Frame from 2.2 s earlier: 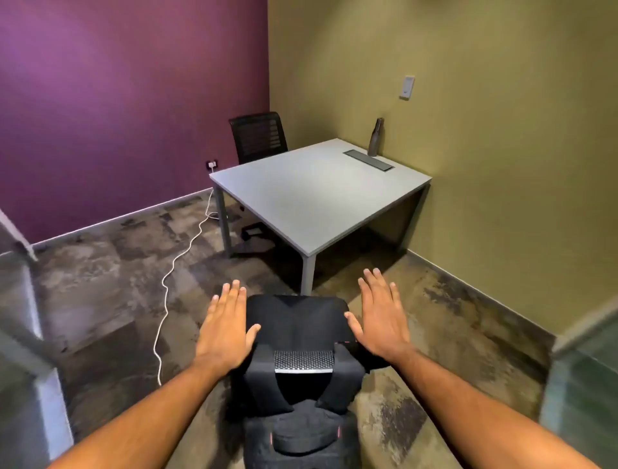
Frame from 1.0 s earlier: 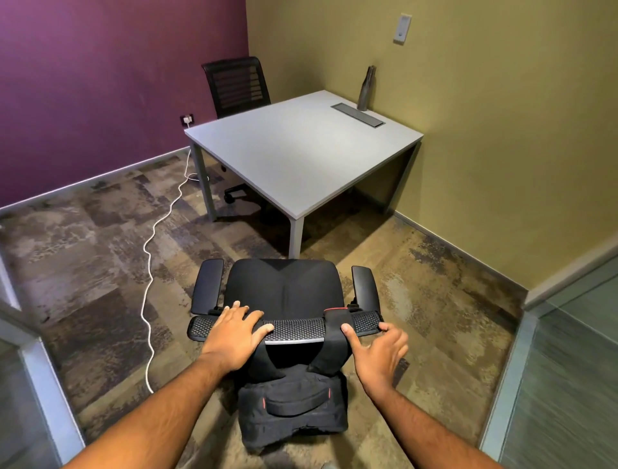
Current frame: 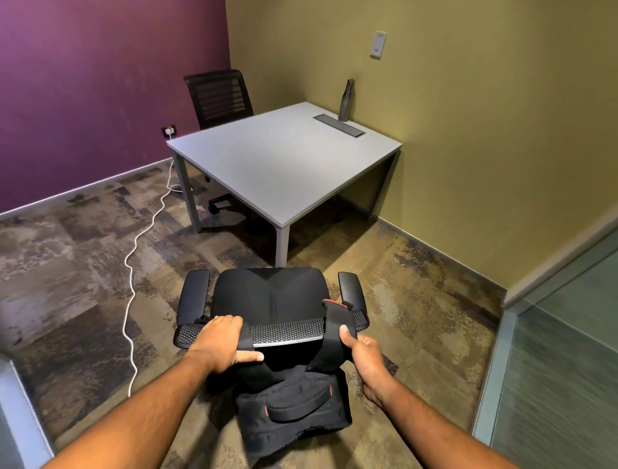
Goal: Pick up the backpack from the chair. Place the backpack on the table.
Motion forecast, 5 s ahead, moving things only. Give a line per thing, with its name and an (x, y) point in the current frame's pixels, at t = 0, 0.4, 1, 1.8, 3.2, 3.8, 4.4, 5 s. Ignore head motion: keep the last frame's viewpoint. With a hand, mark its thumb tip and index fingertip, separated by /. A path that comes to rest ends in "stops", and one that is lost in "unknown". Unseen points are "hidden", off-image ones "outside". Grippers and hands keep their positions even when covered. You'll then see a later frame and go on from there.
black Lenovo backpack: (294, 406) (297, 404) (266, 411) (257, 413) (231, 460) outside (409, 449) (457, 370)
left hand: (266, 355)/(240, 329) (267, 352)/(241, 332) (265, 353)/(241, 333) (264, 355)/(238, 332) (191, 370)/(168, 372) (285, 425)/(286, 410) (390, 408)/(382, 388) (445, 344)/(442, 331)
right hand: (339, 332)/(334, 342) (368, 344)/(362, 357) (345, 357)/(342, 366) (273, 406)/(273, 412) (237, 427)/(263, 426) (292, 452)/(303, 431) (397, 415)/(401, 407) (467, 352)/(464, 343)

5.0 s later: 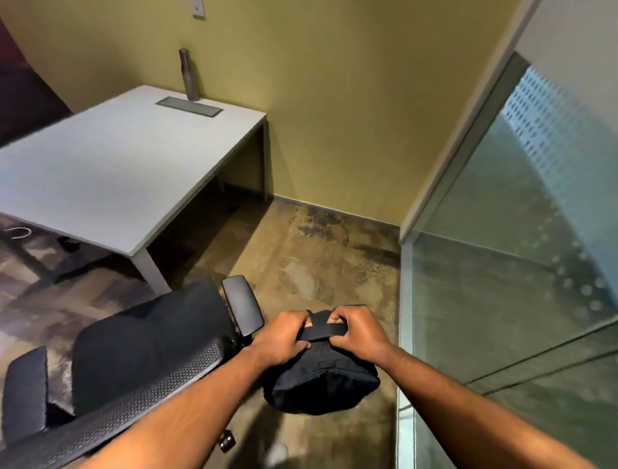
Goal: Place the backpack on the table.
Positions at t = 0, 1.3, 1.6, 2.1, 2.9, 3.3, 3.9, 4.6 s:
black Lenovo backpack: (320, 372) (339, 186) (323, 158) (310, 119) (270, 66) (239, 54) (225, 51) (228, 62)
left hand: (312, 340)/(306, 327) (327, 148)/(328, 143) (316, 112)/(317, 111) (294, 77)/(298, 73) (252, 20)/(255, 19) (217, 5)/(223, 1) (204, 7)/(209, 4) (213, 31)/(215, 25)
right hand: (335, 339)/(330, 331) (346, 153)/(343, 143) (333, 121)/(329, 113) (312, 84)/(309, 78) (265, 26)/(264, 20) (234, 8)/(233, 1) (220, 13)/(217, 5) (222, 27)/(220, 26)

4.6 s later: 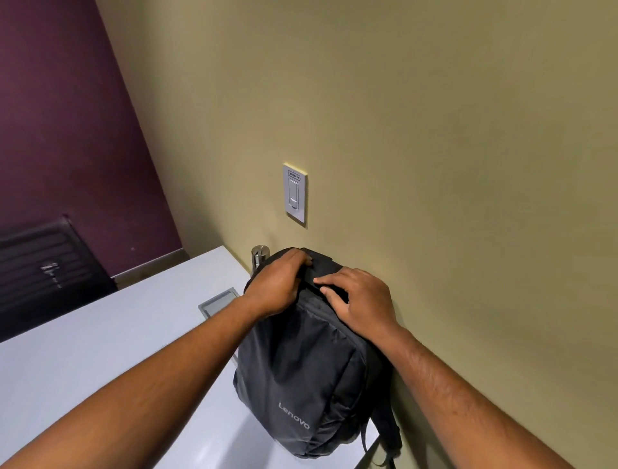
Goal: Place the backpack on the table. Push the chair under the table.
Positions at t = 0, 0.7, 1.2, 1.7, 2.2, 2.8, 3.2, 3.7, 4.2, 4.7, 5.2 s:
black Lenovo backpack: (309, 358) (309, 355) (322, 339) stops
left hand: (299, 280)/(310, 263) (215, 331)/(224, 366) (260, 320)/(259, 358) (263, 310)/(272, 355) (257, 317)/(237, 316) (201, 386)/(187, 339) outside/(129, 423) outside unknown
right hand: (321, 286)/(316, 279) (279, 311)/(281, 281) (305, 318)/(297, 276) (327, 300)/(305, 280) (290, 320)/(287, 272) (247, 390)/(262, 337) (241, 457)/(270, 380) outside unknown

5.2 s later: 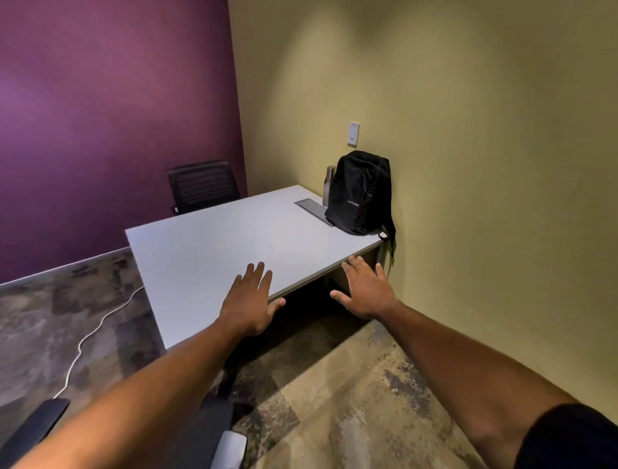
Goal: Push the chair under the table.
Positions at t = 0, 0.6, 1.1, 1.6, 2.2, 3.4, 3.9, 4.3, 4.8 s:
black mesh-back office chair: (188, 440) (188, 440) (188, 440) (188, 440) (188, 440) outside outside outside outside
left hand: (283, 295)/(269, 266) (166, 379)/(166, 333) (65, 450)/(69, 395) outside outside outside outside outside outside
right hand: (332, 289)/(345, 259) (243, 386)/(274, 342) (158, 457)/(200, 397) outside/(94, 454) outside outside outside outside outside

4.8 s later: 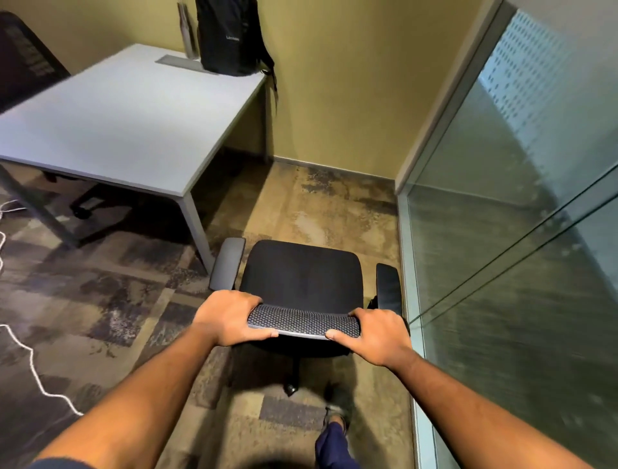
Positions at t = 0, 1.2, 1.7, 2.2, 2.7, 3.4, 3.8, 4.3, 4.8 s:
black mesh-back office chair: (303, 300) (315, 250) (304, 224) (292, 206) (282, 194) (270, 183) (265, 179) (260, 175) (256, 173)
left hand: (279, 331)/(263, 306) (340, 225)/(314, 222) (342, 185)/(312, 192) (334, 153)/(307, 164) (343, 129)/(322, 143) (326, 103)/(308, 120) (319, 92)/(302, 110) (313, 85)/(297, 103) (297, 77)/(284, 97)
right hand: (327, 332)/(353, 323) (370, 218)/(380, 218) (363, 178)/(369, 179) (351, 144)/(353, 147) (353, 116)/(349, 121) (331, 90)/(318, 96) (320, 80)/(306, 87) (312, 71)/(297, 80) (293, 69)/(281, 77)

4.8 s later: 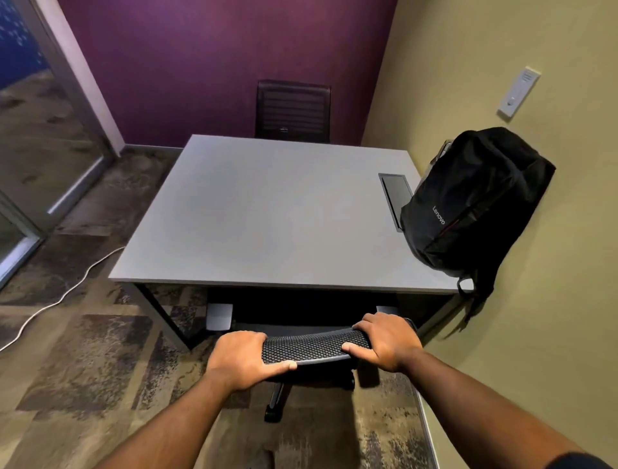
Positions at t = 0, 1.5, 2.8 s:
black mesh-back office chair: (304, 346) (292, 296) (283, 294)
left hand: (297, 366)/(262, 351) (272, 299)/(256, 285) (267, 293)/(243, 284)
right hand: (341, 344)/(354, 325) (315, 289)/(333, 286) (305, 281)/(325, 278)

